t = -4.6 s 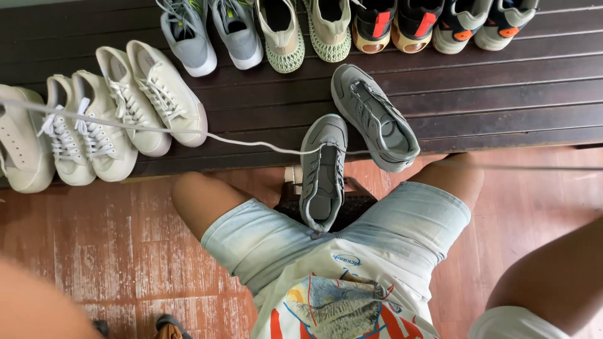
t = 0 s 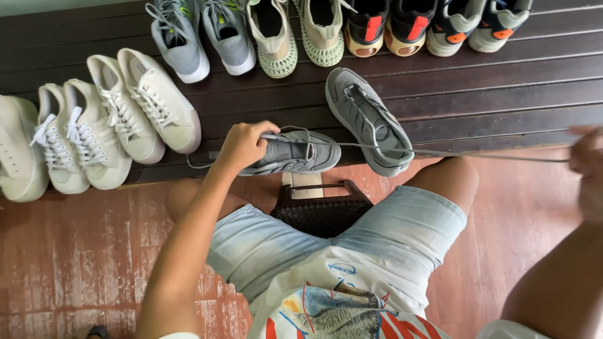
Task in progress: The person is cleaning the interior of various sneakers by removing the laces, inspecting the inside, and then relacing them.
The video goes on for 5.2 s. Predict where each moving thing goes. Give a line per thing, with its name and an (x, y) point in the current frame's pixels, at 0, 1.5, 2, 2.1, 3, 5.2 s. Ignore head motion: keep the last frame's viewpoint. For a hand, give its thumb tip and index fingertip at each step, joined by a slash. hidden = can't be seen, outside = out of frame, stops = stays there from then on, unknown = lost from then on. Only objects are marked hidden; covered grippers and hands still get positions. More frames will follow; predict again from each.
gray sneaker: (283, 153) (282, 152) (282, 152) (283, 152) (282, 152) (288, 170)
gray shoelace: hidden (307, 147) (307, 146) (308, 146) (215, 185) hidden
left hand: (262, 145)/(276, 136) (300, 171)/(299, 164) (300, 171)/(299, 165) (299, 171)/(299, 165) (17, 226)/(14, 223) (300, 158)/(302, 159)

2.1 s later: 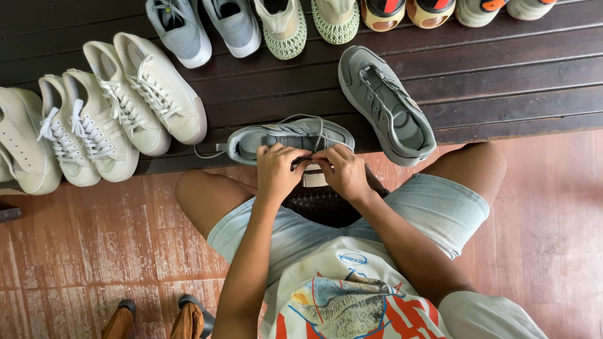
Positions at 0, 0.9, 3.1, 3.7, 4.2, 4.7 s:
gray sneaker: (292, 141) (290, 143) (296, 161) stops
gray shoelace: (318, 135) (222, 179) hidden (392, 156) (390, 155) (381, 146)
left hand: (309, 161)/(309, 156) (25, 232)/(20, 230) (311, 148)/(313, 149) (314, 155)/(313, 154) (313, 154)/(311, 152) (307, 144)/(308, 145)

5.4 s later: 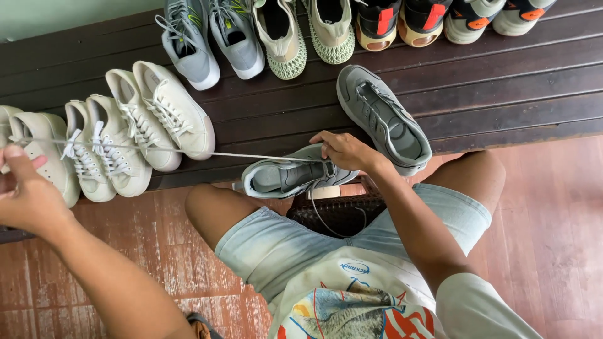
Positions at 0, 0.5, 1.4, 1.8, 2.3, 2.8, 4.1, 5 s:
gray sneaker: (300, 172) (306, 175) (332, 157) (326, 162) stops
gray shoelace: (236, 155) (321, 189) (336, 138) (332, 148) (330, 158) (327, 167) (302, 162) (385, 174)
left hand: (18, 151)/(21, 147) (265, 182)/(276, 140) (328, 176)/(330, 176) (333, 192)/(337, 191) (326, 207)/(332, 178) (313, 176)/(321, 189) (257, 163)/(267, 169) (299, 172)/(298, 169)
right hand: (327, 144)/(312, 142) (340, 198)/(338, 192) (349, 170)/(354, 169) (348, 176)/(351, 172) (337, 187)/(331, 171) (316, 216)/(311, 214) (357, 196)/(366, 198) (527, 209)/(515, 199)

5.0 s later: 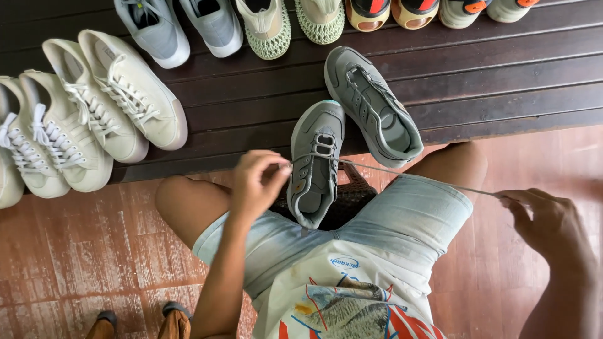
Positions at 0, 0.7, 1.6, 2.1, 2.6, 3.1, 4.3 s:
gray shoelace: (377, 169) (357, 136) (355, 138) (356, 138) (355, 137) stops
left hand: (286, 167)/(285, 164) (331, 172)/(326, 168) (332, 169)/(333, 165) (334, 170)/(333, 166) (335, 170)/(334, 167) (334, 169)/(332, 167) (316, 169)/(318, 170)
right hand: (511, 203)/(501, 193) (365, 156)/(359, 157) (355, 159)/(360, 158) (346, 162)/(353, 157) (348, 165)/(354, 158) (341, 165)/(343, 159) (339, 172)/(340, 158)

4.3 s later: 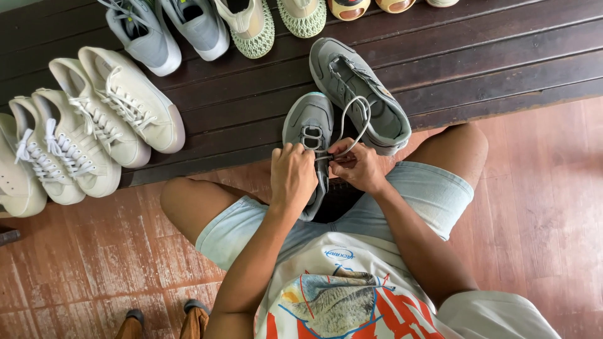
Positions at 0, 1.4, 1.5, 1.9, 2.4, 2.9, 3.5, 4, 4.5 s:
gray shoelace: (343, 132) (348, 131) (347, 134) (391, 177) (411, 173) (315, 137) (327, 155) (327, 157) (330, 160)
left hand: (308, 163)/(309, 163) (330, 169)/(330, 154) (331, 169)/(331, 155) (328, 164)/(319, 158) (327, 165)/(319, 150) (331, 164)/(325, 153) (323, 156)/(318, 157) (327, 164)/(324, 155) (330, 169)/(318, 138)
right hand: (331, 165)/(331, 150) (363, 176)/(360, 172) (379, 186)/(377, 182) (500, 214)/(491, 214) (561, 208)/(554, 200) (386, 175)/(387, 163) (331, 163)/(334, 156) (331, 162)/(334, 162) (341, 164)/(342, 156)

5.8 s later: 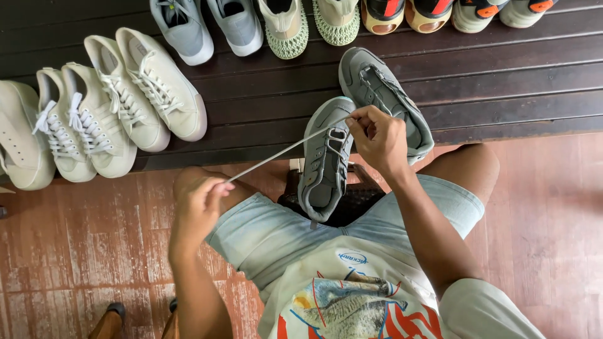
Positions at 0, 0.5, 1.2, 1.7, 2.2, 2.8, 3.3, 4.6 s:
gray shoelace: (311, 137) (294, 126) (315, 120) (308, 123) (310, 131) stops
left hand: (222, 187)/(233, 189) (226, 179)/(226, 176) (308, 140)/(303, 137) (314, 146)/(307, 141) (309, 150)/(312, 143) (307, 151)/(312, 144) (306, 150)/(311, 144) (294, 152)/(301, 152)
right hand: (350, 124)/(350, 122) (341, 120)/(341, 106) (325, 156)/(328, 154) (319, 156)/(319, 151) (332, 152)/(331, 149) (326, 153)/(321, 148) (322, 155)/(319, 152) (311, 161)/(315, 149)

